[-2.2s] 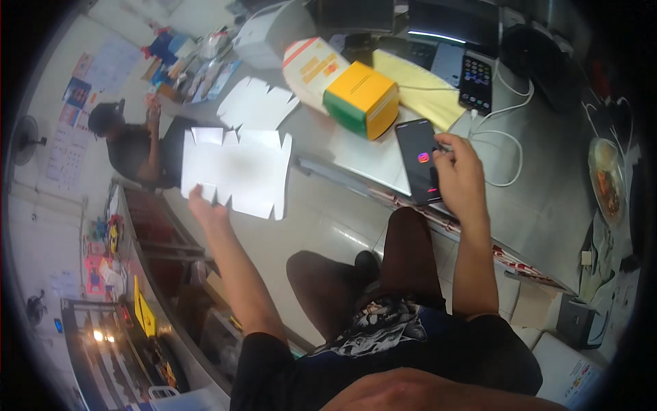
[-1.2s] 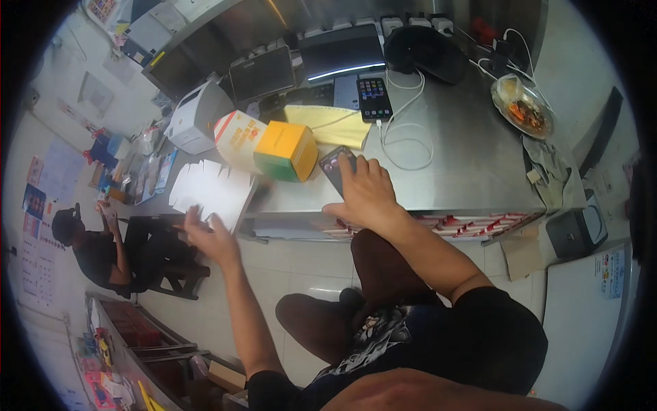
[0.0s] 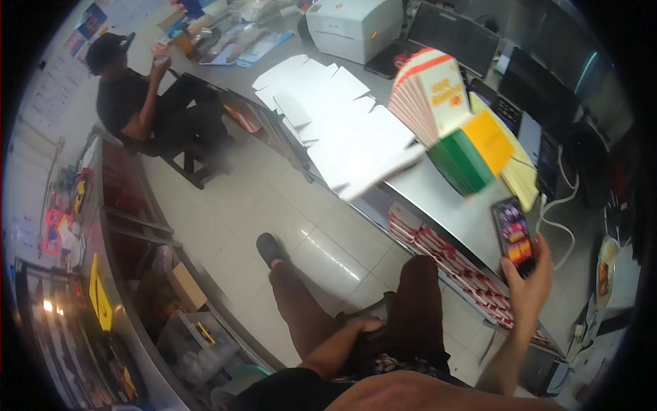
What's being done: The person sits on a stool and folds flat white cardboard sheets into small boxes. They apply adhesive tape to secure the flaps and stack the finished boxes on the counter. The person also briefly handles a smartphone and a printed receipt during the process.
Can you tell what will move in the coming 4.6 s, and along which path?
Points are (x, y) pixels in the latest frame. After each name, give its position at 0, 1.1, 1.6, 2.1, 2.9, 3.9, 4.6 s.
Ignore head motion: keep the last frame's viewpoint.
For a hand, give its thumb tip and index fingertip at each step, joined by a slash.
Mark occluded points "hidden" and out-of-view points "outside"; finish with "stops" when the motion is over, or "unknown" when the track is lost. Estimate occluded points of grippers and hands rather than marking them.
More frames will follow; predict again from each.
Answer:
black smartphone with lit screen: (514, 237) (530, 239) (455, 115) (337, 21) (342, 33) (339, 41) (339, 41)
stack of flat white box blanks: (361, 144) (361, 144) (361, 144) (361, 144) (361, 144) (357, 134) (285, 131)
dark plastic stool: (372, 316) hidden (305, 269) (298, 261) (291, 243) (256, 221) (256, 221)
left hand: (386, 327)/(382, 329) (320, 266)/(327, 264) (326, 272)/(322, 270) (322, 275)/(322, 273) (310, 269)/(310, 266) (297, 142)/(311, 154) (272, 103)/(289, 113)
right hand: (509, 260)/(539, 235) (515, 253)/(535, 262) (564, 250)/(566, 236) (329, 41)/(374, 27) (338, 54)/(389, 39) (359, 90)/(384, 87) (315, 94)/(337, 85)

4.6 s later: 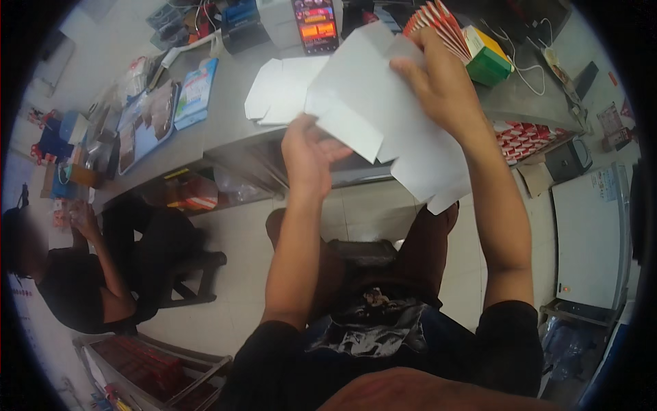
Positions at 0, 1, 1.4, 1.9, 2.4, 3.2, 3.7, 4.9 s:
stack of flat white box blanks: (395, 115) (402, 252) (357, 230) (337, 218) (306, 265) (345, 246) (377, 242) (365, 215)
stack of flat white box blanks: (287, 90) (241, 111) (235, 110) stops
left hand: (306, 115)/(325, 116) (210, 143)/(224, 147) (322, 203)/(323, 195) (313, 209)/(314, 190) (308, 222)/(299, 205) (317, 230)/(315, 215) (349, 231)/(347, 218) (338, 203)/(341, 197)
right hand: (397, 65)/(410, 49) (420, 223)/(415, 209) (368, 198)/(362, 183) (347, 189)/(351, 177) (316, 252)/(319, 228) (356, 214)/(355, 185) (390, 199)/(376, 188) (377, 190)/(358, 185)

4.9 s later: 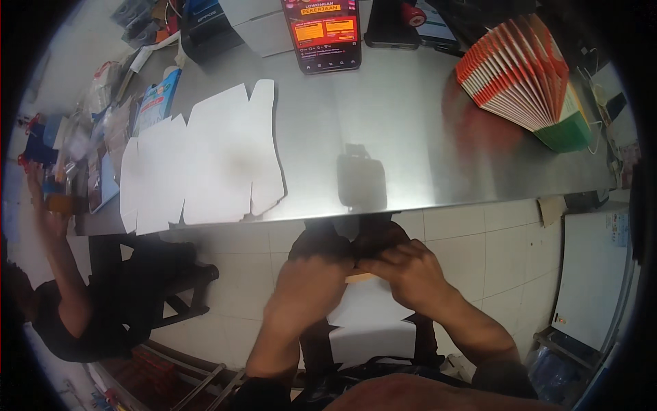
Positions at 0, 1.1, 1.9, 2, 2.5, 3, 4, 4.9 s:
stack of flat white box blanks: (372, 319) (371, 300) (384, 303) stops
white box blank with yellow, orange and green print: hidden hidden (383, 306) (383, 311) (204, 287) (246, 325) (232, 295) (220, 294)
left hand: (341, 280)/(344, 270) (336, 266)/(325, 240) (353, 278)/(349, 278) (341, 274)/(334, 271) (184, 357)/(184, 322) (231, 290)/(228, 291) (229, 294)/(229, 292) (224, 297)/(220, 294)
right hand: (390, 269)/(367, 263) (401, 283)/(420, 250) (415, 279)/(419, 263) (420, 279)/(419, 268) (211, 343)/(196, 333) (238, 292)/(233, 283) (233, 288)/(230, 289) (234, 295)/(234, 291)

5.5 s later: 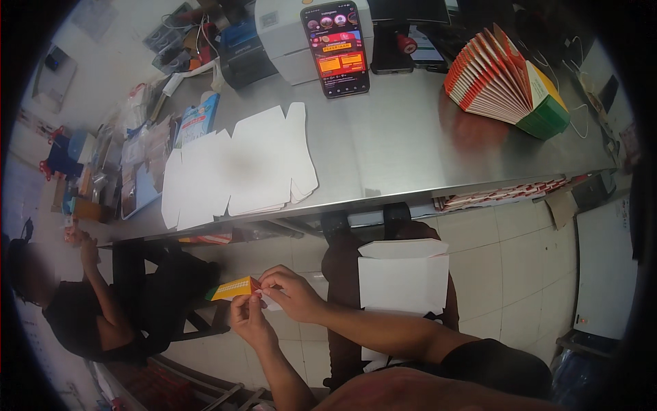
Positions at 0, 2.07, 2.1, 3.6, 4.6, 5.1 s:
white box blank with yellow, orange and green print: (246, 293) (249, 308) (250, 308) (314, 287) (316, 280) (316, 280)
left hand: (254, 296)/(250, 294) (267, 286)/(261, 280) (270, 288)/(262, 282) (337, 311)/(333, 307) (336, 302)/(333, 300) (336, 302)/(333, 299)
right hand: (266, 291)/(266, 288) (275, 291)/(274, 287) (276, 287)/(275, 285) (354, 92)/(368, 70) (361, 83)/(371, 66) (368, 75)/(372, 68)

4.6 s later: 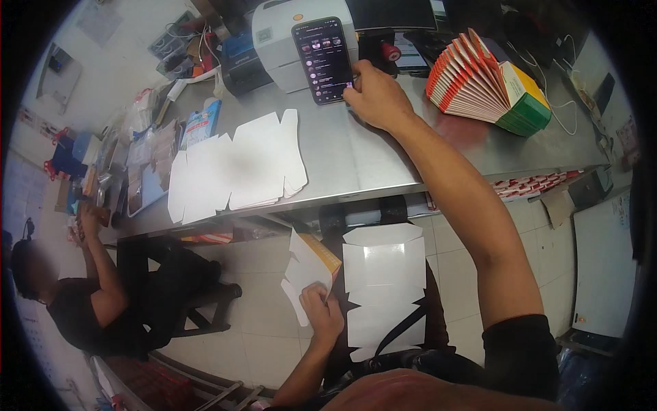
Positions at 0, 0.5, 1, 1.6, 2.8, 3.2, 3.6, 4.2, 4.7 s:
white box blank with yellow, orange and green print: (310, 273) (310, 273) (310, 273) (309, 274) (301, 273) (282, 270) (310, 269) (309, 267) (312, 275)
left hand: (329, 295)/(326, 292) (329, 294)/(326, 292) (328, 294)/(325, 292) (328, 294)/(325, 292) (315, 305)/(312, 299) (304, 294)/(297, 290) (345, 288)/(322, 276) (335, 270)/(329, 270) (311, 265)/(311, 261)
right hand: (348, 90)/(358, 73) (354, 82)/(359, 75) (353, 87)/(356, 78) (351, 88)/(355, 79) (358, 77)/(361, 71) (348, 88)/(342, 53) (348, 91)/(343, 49) (349, 90)/(341, 51) (358, 76)/(358, 44)

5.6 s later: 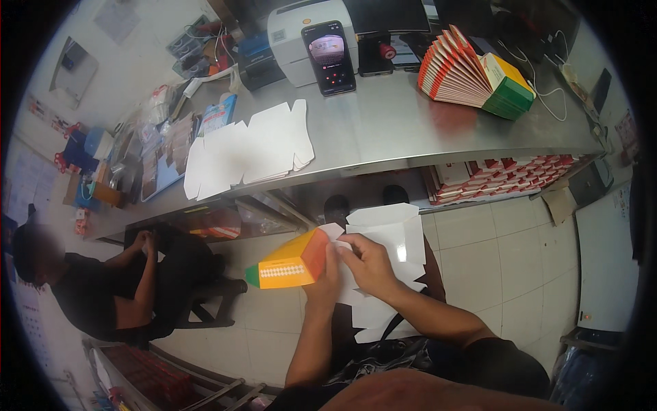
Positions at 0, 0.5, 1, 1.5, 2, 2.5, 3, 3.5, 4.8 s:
white box blank with yellow, orange and green print: (300, 261) (305, 236) (324, 249) (324, 250) (324, 251) (326, 248) stops
left hand: (328, 246)/(323, 238) (329, 254)/(325, 246) (357, 269)/(352, 257) stops
right hand: (343, 251)/(343, 237) (343, 265)/(330, 240) (357, 93)/(357, 53) (354, 88)/(357, 53) (355, 86)/(359, 71) (353, 72)/(355, 71) (350, 76)/(358, 75) (350, 80)/(359, 73) (354, 70)/(364, 45)

